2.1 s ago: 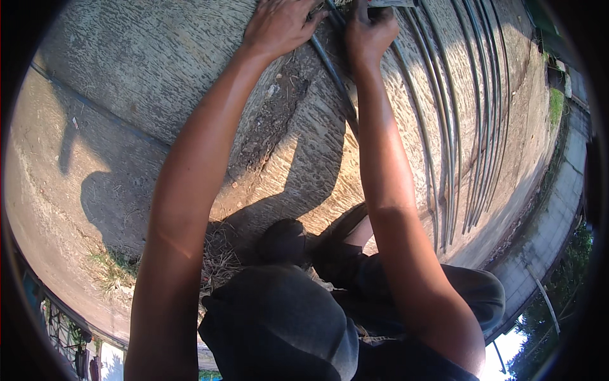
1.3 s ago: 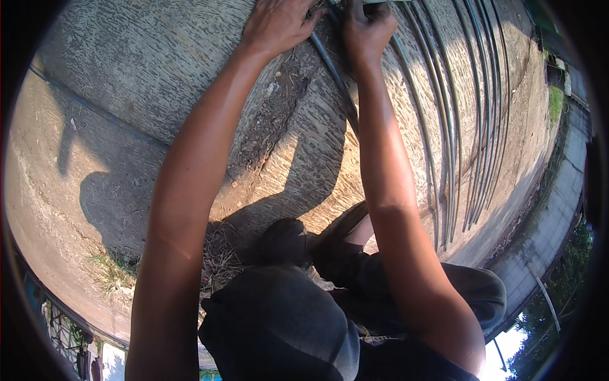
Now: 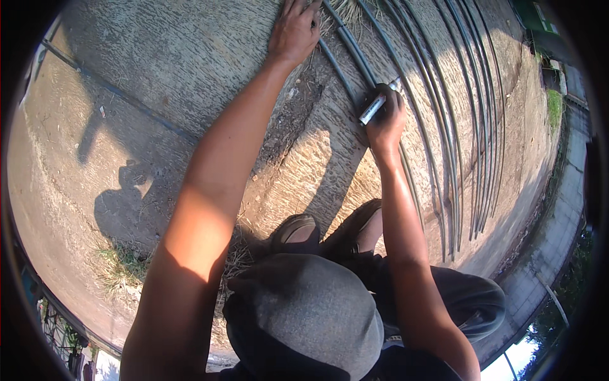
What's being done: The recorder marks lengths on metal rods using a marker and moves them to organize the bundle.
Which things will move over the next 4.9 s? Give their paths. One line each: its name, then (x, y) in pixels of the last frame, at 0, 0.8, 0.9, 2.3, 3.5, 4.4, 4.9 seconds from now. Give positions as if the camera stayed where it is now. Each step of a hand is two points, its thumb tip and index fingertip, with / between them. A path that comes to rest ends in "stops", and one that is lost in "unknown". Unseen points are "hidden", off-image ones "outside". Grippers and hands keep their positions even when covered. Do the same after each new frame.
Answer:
white marker pen: (379, 102) (367, 74) (360, 63) (369, 129) (342, 50) (363, 87) (409, 105)
shorter steel rod: (326, 8) (326, 8) (326, 8) (326, 8) outside outside (328, 14)
left hand: (319, 14)/outside (275, 3)/outside (276, 2)/outside (272, 6)/outside (278, 16)/outside (276, 16)/outside (281, 13)/outside
right hand: (369, 98)/(376, 84) (352, 68)/(363, 56) (349, 57)/(360, 46) (372, 129)/(382, 113) (345, 53)/(349, 33) (369, 89)/(368, 73) (394, 111)/(407, 89)

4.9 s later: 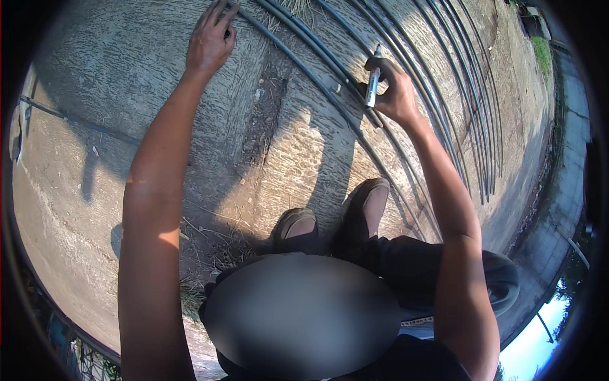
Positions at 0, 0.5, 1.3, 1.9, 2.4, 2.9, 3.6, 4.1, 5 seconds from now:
white marker pen: (374, 78) (382, 131) (296, 22) (284, 18) (303, 22) (308, 30) (299, 40) (309, 32) (252, 19)
shorter steel rod: (271, 11) (250, 1) outside outside outside outside outside outside outside
left hand: (229, 24)/(240, 2) (236, 30)/(253, 12) (236, 31)/(247, 9) (245, 26)/(253, 1) (244, 1)/outside outside outside outside outside
right hand: (360, 87)/(368, 63) (388, 133)/(374, 123) (292, 31)/(297, 9) (282, 23)/(288, 3) (301, 27)/(310, 8) (303, 32)/(304, 18) (301, 43)/(295, 32) (311, 36)/(311, 23) (256, 21)/(259, 8)

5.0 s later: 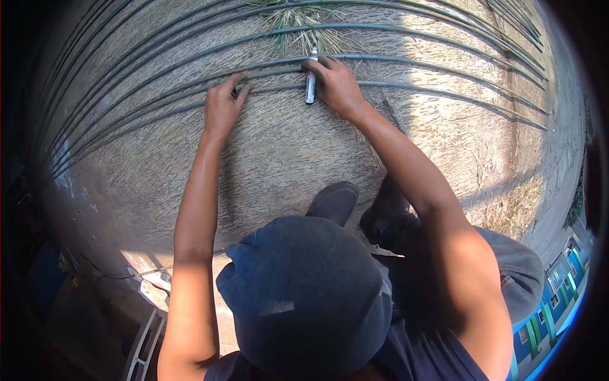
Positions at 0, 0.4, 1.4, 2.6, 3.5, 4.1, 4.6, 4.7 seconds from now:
white marker pen: (311, 77) (316, 76) (360, 66) (290, 74) (294, 71) (281, 70) (277, 66) (276, 66)
shorter steel rod: (176, 96) (177, 94) (184, 93) (161, 104) (143, 111) (165, 98) (170, 99) (170, 99)
black marker cap: (234, 93) (228, 95) (228, 93) (229, 90) (188, 95) (166, 99) stops
left hand: (248, 86)/(242, 77) (240, 82)/(239, 75) (241, 80)/(239, 73) (241, 80)/(233, 69) (167, 93)/(150, 103) (169, 88)/(154, 97) stops
right hand: (315, 75)/(306, 65) (320, 73)/(311, 64) (367, 66)/(363, 52) (298, 74)/(283, 61) (299, 73)/(285, 58) (286, 74)/(274, 60) (284, 67)/(273, 54) (283, 66)/(273, 54)

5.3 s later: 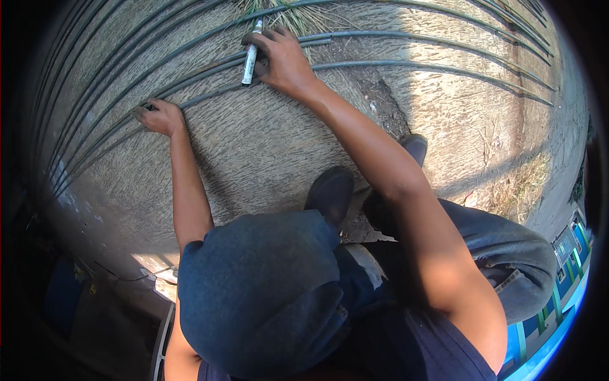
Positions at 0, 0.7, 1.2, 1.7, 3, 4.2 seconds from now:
white marker pen: (252, 53) (253, 47) (260, 50) (200, 30) (30, 248) (40, 209)
shorter steel rod: (147, 107) (144, 105) (140, 109) (132, 123) (97, 146) (97, 146)
black marker cap: (150, 108) (157, 105) (160, 106) (162, 114) hidden (47, 221)
left hand: (150, 96)/(136, 104) (157, 95)/(143, 95) (157, 96)/(145, 92) (156, 107)/(143, 100) (68, 292)/(78, 292) (46, 222)/(48, 218)
right hand: (261, 55)/(248, 41) (260, 52)/(252, 32) (266, 60)/(252, 36) (198, 37)/(188, 21) (34, 254)/(39, 247) (41, 210)/(43, 207)

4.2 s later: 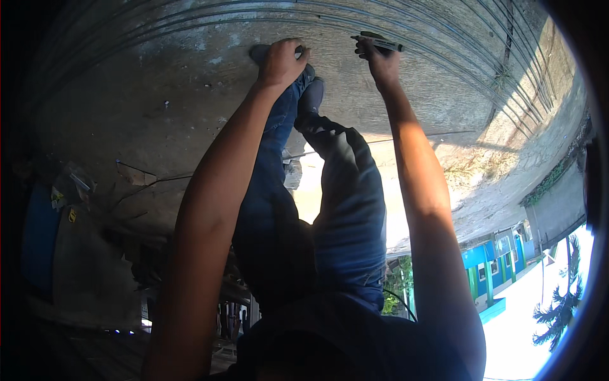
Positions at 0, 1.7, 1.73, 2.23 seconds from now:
white marker pen: (379, 43) (346, 8) stops
black marker cap: (300, 50) (310, 10) stops
left hand: (311, 50)/(301, 46) (315, 14)/(308, 8) stops
right hand: (362, 39)/(360, 37) (328, 9)/(330, 9) stops

